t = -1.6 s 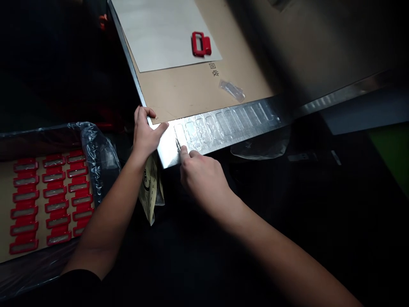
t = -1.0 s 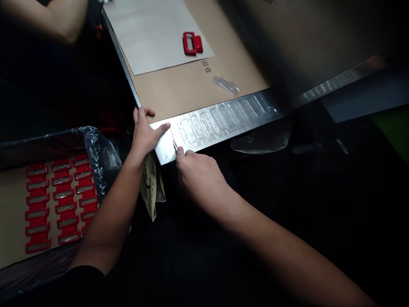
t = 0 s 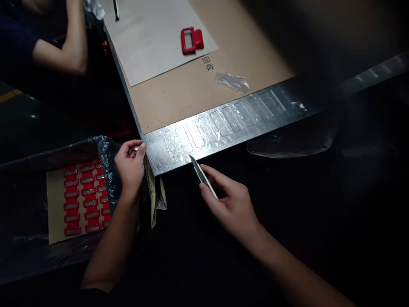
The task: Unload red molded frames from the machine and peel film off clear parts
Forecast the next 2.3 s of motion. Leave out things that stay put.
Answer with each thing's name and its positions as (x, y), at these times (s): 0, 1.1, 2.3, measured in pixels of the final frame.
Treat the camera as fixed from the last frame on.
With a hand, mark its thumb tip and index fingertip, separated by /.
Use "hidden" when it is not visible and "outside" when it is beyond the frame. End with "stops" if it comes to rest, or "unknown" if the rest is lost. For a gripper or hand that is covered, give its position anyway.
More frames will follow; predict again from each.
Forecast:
slim metal utility knife: (203, 177) (337, 138) (184, 160)
left hand: (145, 144)/(140, 142) (172, 166)/(176, 150) (168, 164)/(170, 151)
right hand: (202, 185)/(199, 167) (321, 135)/(325, 138) (196, 158)/(185, 156)

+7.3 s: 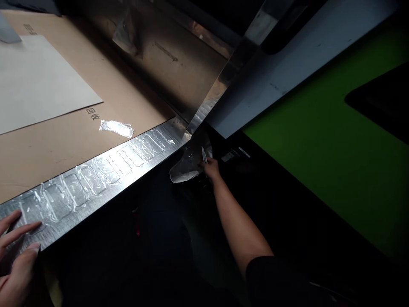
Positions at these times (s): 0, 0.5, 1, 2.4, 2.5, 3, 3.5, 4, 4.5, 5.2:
slim metal utility knife: (204, 156) (201, 157) (79, 181) (77, 173) (82, 169) (103, 158) (117, 145) (129, 138) (136, 130) (132, 161)
right hand: (200, 157)/(202, 157) (193, 155)/(193, 158) (80, 185)/(78, 182) (80, 170)/(90, 174) (86, 166)/(96, 171) (110, 153)/(112, 157) (125, 139)/(123, 146) (136, 129)/(134, 137) (141, 134)/(140, 135) (115, 170)/(117, 163)

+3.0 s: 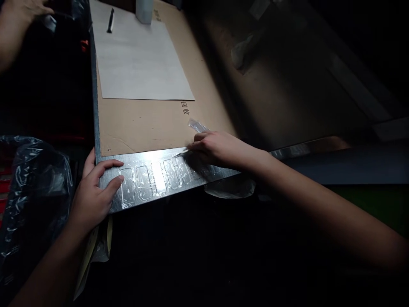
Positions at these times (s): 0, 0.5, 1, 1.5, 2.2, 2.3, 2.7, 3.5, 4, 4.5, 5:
slim metal utility knife: (185, 152) (200, 146) (209, 143) (218, 139) (223, 172) (213, 182) (284, 196) (239, 165) (226, 158) (229, 166) (235, 174)
narrow clear film strip: hidden hidden hidden hidden (174, 228) (197, 242) (264, 189) hidden hidden hidden hidden
left hand: (122, 173)/(121, 166) (123, 173)/(120, 166) (121, 174)/(120, 166) (125, 174)/(125, 170) (159, 183)/(160, 181) (182, 189)/(182, 187) (205, 196)/(207, 179) (221, 168)/(223, 161) (219, 167)/(221, 161) (218, 167)/(221, 160) (220, 165)/(221, 155)
right hand: (197, 151)/(191, 154) (213, 145)/(203, 148) (223, 140)/(213, 144) (224, 145)/(218, 144) (214, 176)/(207, 166) (208, 191)/(198, 177) (270, 186)/(263, 183) (243, 171)/(235, 163) (231, 164)/(222, 161) (235, 173)/(227, 169) (241, 184)/(234, 185)

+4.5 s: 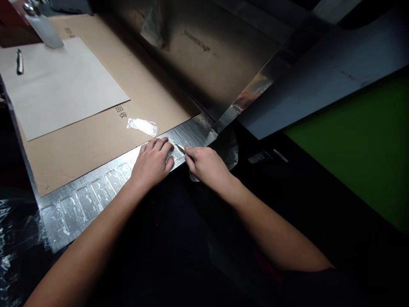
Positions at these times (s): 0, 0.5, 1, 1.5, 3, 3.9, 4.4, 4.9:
slim metal utility knife: (182, 150) (188, 156) (219, 178) (253, 212) (184, 167) (162, 163) (178, 176) (143, 160)
left hand: (171, 156)/(173, 148) (173, 153)/(173, 142) (179, 144)/(175, 145) (224, 157)/(224, 156) (165, 163)/(165, 153) (151, 169)/(154, 160) (138, 169)/(143, 161) (139, 177)/(143, 170)
right hand: (188, 155)/(184, 154) (195, 164)/(193, 166) (225, 185)/(215, 182) (253, 218)/(248, 208) (197, 181)/(185, 167) (175, 175)/(164, 162) (186, 190)/(177, 174) (152, 168)/(146, 156)

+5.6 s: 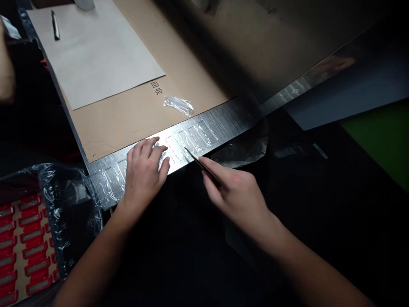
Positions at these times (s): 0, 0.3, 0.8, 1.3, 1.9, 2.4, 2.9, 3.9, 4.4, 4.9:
slim metal utility knife: (202, 166) (167, 147) (190, 178) (160, 150) (174, 168) (164, 154) (166, 162) (157, 155) (174, 176) (149, 157)
left hand: (167, 157)/(168, 150) (163, 161)/(164, 153) (165, 157)/(166, 151) (154, 162)/(156, 155) (153, 161)/(157, 156) (154, 160)/(156, 156) (154, 164)/(155, 159) (150, 162)/(152, 156) (150, 162)/(152, 156) (138, 168)/(141, 159)
right hand: (207, 173)/(198, 157) (176, 157)/(169, 143) (206, 196)/(194, 178) (168, 161)/(162, 147) (187, 187)/(178, 170) (179, 172)/(170, 156) (178, 179)/(170, 162) (167, 169)/(161, 154) (188, 197)/(179, 179) (162, 173)/(154, 155)

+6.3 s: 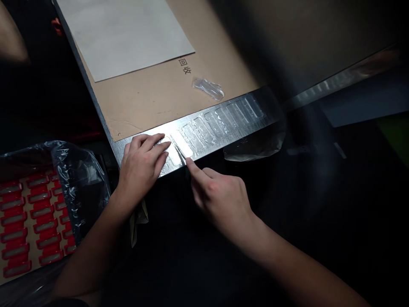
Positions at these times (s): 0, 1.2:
slim metal utility knife: (181, 154) (163, 155)
left hand: (166, 153)/(173, 144) (159, 158)/(158, 154)
right hand: (195, 177)/(187, 158) (177, 177)/(169, 158)

